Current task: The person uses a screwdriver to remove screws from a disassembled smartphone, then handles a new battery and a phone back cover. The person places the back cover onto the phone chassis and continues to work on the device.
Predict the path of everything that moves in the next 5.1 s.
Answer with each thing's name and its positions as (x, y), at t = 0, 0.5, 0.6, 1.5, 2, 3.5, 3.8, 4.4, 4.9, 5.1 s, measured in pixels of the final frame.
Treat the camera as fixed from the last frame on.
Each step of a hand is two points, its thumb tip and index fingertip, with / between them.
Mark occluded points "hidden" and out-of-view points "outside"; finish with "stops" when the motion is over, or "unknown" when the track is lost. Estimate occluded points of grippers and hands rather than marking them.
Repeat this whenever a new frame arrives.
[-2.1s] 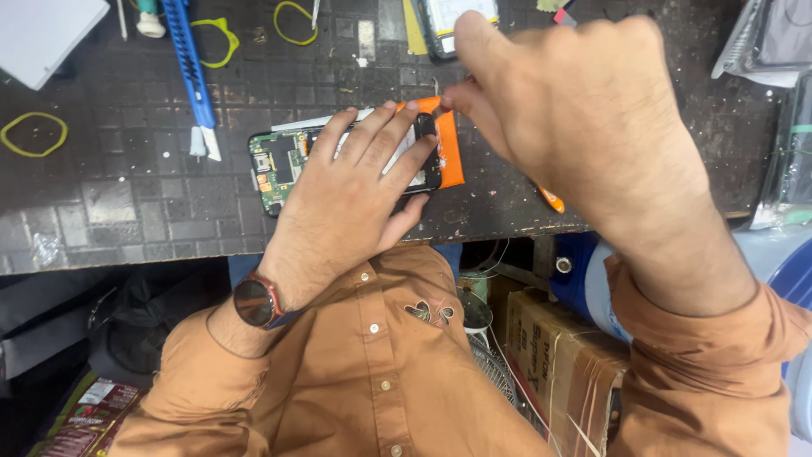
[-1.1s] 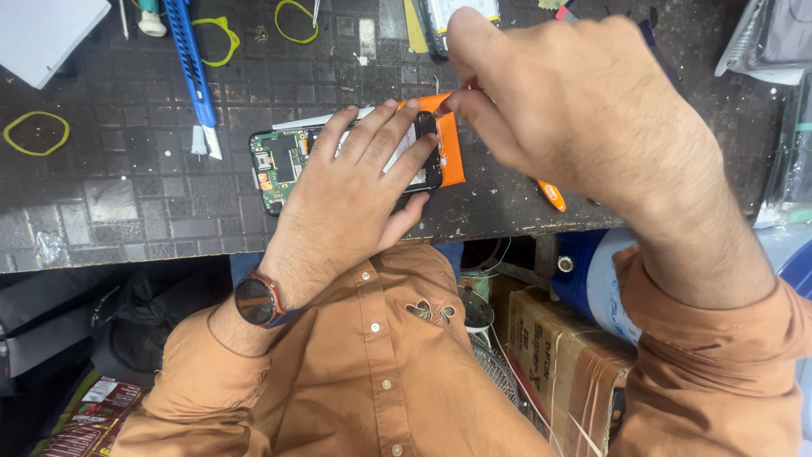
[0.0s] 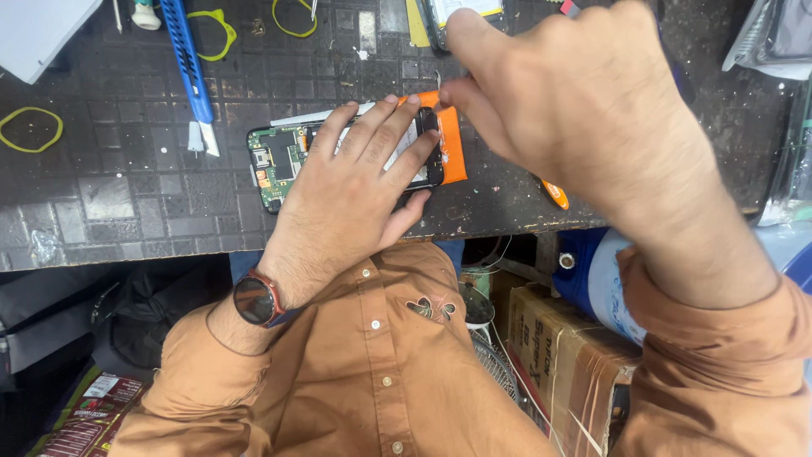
pink precision screwdriver: (462, 86) (469, 88) (471, 88) (626, 150) (704, 181) (693, 173) (708, 192) stops
left hand: (424, 199)/(430, 132) (424, 199)/(427, 131) (422, 198)/(419, 125) (421, 199)/(413, 124) (425, 193)/(420, 118) (521, 213)/(529, 160) (626, 175)/(630, 166) (607, 175)/(613, 167) (613, 174)/(619, 166) (613, 172)/(617, 163)
right hand: (462, 91)/(490, 47) (450, 85)/(508, 59) (459, 81)/(506, 47) (440, 119)/(447, 76) (654, 163)/(801, 187) (653, 149)/(770, 176) (661, 169)/(777, 198) (666, 174)/(780, 201) (677, 167)/(783, 199) (671, 169)/(784, 198)

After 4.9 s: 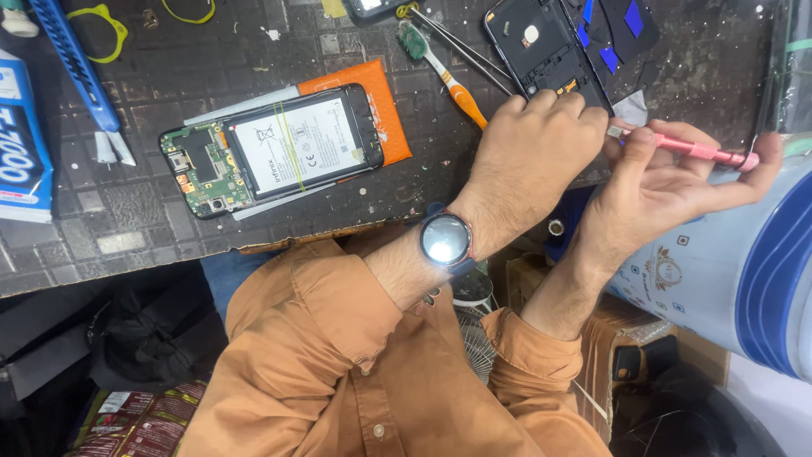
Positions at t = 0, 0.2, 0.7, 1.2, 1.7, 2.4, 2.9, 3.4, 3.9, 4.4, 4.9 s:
pink precision screwdriver: (683, 147) (684, 147) (680, 145) (481, 138) (439, 122) (441, 128) (444, 130) (441, 137) (365, 174) (378, 162) (359, 165)
left hand: (574, 141)/(578, 131) (573, 138)/(576, 128) (563, 138)/(581, 93) (361, 200)/(305, 116) (341, 195)/(293, 119) (346, 193)/(296, 113) (348, 192)/(297, 112) (348, 193)/(297, 111) (339, 194)/(295, 115) (337, 190)/(292, 109) (338, 187)/(291, 106)
right hand: (644, 124)/(764, 148) (638, 127)/(764, 148) (638, 122)/(771, 141) (440, 142)/(538, 93) (400, 133)/(487, 73) (399, 139)/(489, 79) (403, 137)/(491, 81) (399, 145)/(489, 95) (375, 168)/(367, 161) (361, 178)/(417, 145) (357, 180)/(418, 153)

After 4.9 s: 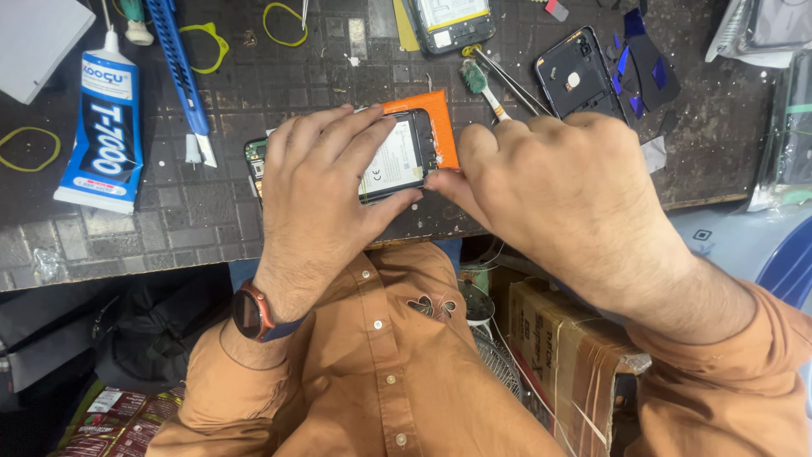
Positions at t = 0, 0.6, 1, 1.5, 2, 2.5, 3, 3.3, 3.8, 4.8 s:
pink precision screwdriver: (455, 174) (436, 176) (450, 179) (452, 176) (455, 178) (458, 181) (467, 178) (474, 176) (471, 180) (465, 184)
right hand: (446, 187)/(506, 168) (451, 193)/(475, 166) (454, 192)/(486, 171) (459, 193)/(507, 177) (461, 185)/(502, 163) (457, 188)/(495, 169) (460, 183)/(493, 163) (452, 183)/(509, 173) (454, 196)/(501, 175) (459, 202)/(476, 163)

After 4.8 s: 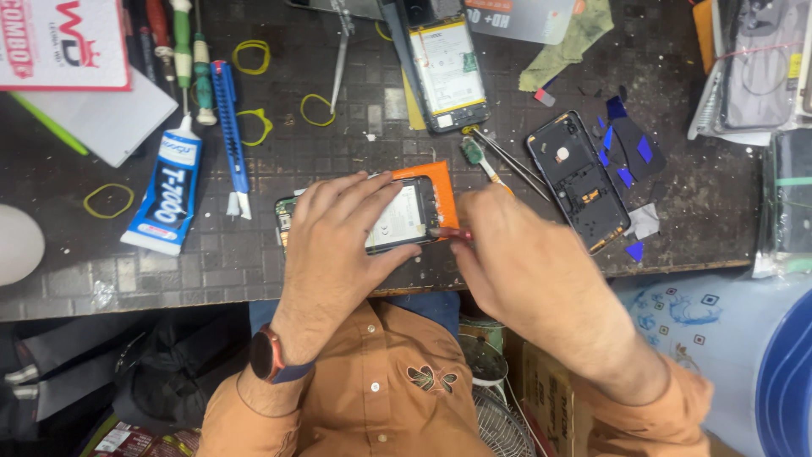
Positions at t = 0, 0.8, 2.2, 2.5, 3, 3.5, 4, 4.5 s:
pink precision screwdriver: (462, 235) (679, 246) (489, 186) (488, 191) (483, 192) (487, 193) (460, 214) (458, 211)
left hand: (410, 251)/(393, 184) (416, 247)/(397, 182) (406, 252)/(414, 193) stops
right hand: (457, 250)/(470, 217) (640, 227)/(735, 238) (463, 192)/(534, 151) (461, 198)/(535, 152) (458, 199)/(530, 151) (459, 203)/(539, 158) (440, 221)/(475, 202) (434, 213)/(446, 202)

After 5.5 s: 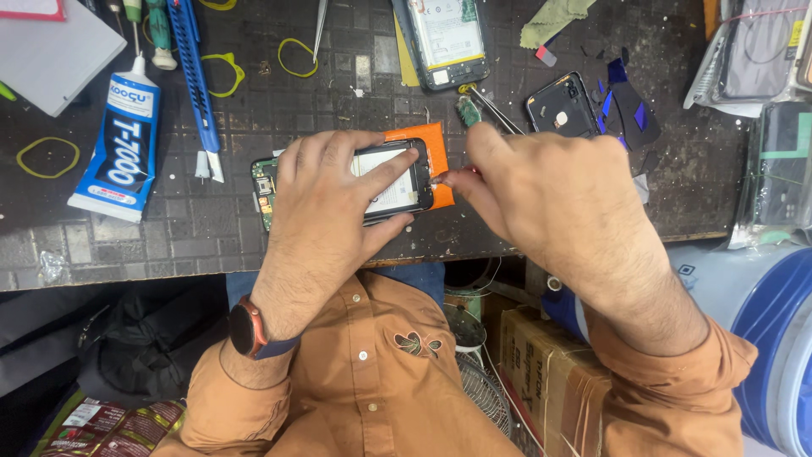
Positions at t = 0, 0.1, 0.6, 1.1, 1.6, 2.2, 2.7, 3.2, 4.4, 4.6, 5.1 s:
pink precision screwdriver: (467, 171) (469, 171) (463, 174) (510, 112) (521, 39) (511, 48) stops
disassembled smartphone with rubber band: (341, 185) (341, 185) (341, 185) (341, 185) (341, 185) (350, 184) (356, 185) (346, 210) (366, 205) (366, 205) (380, 131)
left hand: (403, 219)/(412, 155) (403, 219)/(412, 155) (404, 220)/(412, 153) (403, 220)/(407, 152) (396, 235)/(385, 187) (256, 288)/(227, 278) (257, 274)/(214, 269) (284, 248)/(319, 141) (339, 163)/(402, 160) (324, 149)/(408, 160) (306, 69)/(428, 86)
right hand: (459, 181)/(499, 158) (455, 182)/(491, 153) (456, 180)/(494, 159) (540, 110)/(562, 121) (519, 64)/(540, 65) (380, 228)/(363, 131) (381, 221)/(377, 134) (401, 301)/(381, 196) (383, 232)/(374, 218) (400, 235)/(408, 217) (393, 222)/(462, 136)

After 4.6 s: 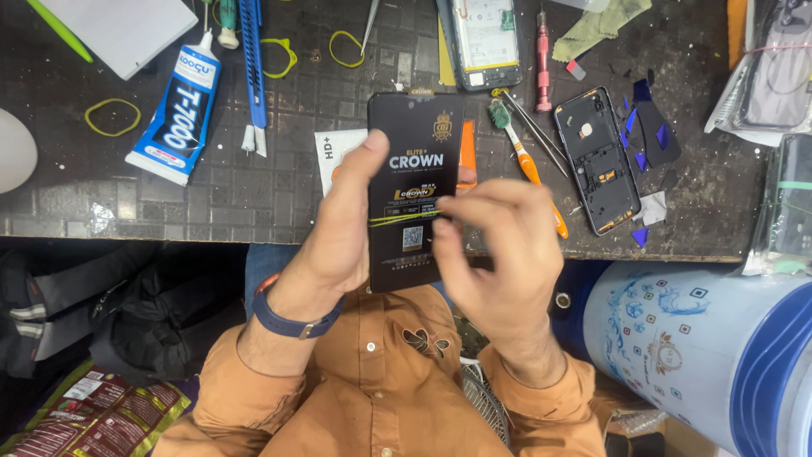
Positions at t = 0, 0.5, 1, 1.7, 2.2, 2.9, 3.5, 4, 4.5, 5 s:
disassembled smartphone with rubber band: (412, 190) (435, 122) (427, 119) (426, 126) (437, 131) (436, 130) (435, 131) (428, 130) stops
left hand: (376, 135)/(452, 155) (373, 58)/(480, 85) (367, 57)/(472, 81) (375, 64)/(468, 85) (384, 72)/(475, 82) (385, 75)/(476, 92) (385, 82)/(472, 93) (372, 75)/(465, 94) (372, 75)/(465, 93) (376, 81)/(465, 93)
right hand: (439, 225)/(453, 204) (429, 214)/(505, 137) (437, 208)/(496, 131) (434, 192)/(490, 141) (396, 192)/(439, 130) (430, 198)/(500, 151) (470, 206)/(512, 162) (498, 227)/(532, 187) (497, 227)/(520, 195) (416, 214)/(425, 182)

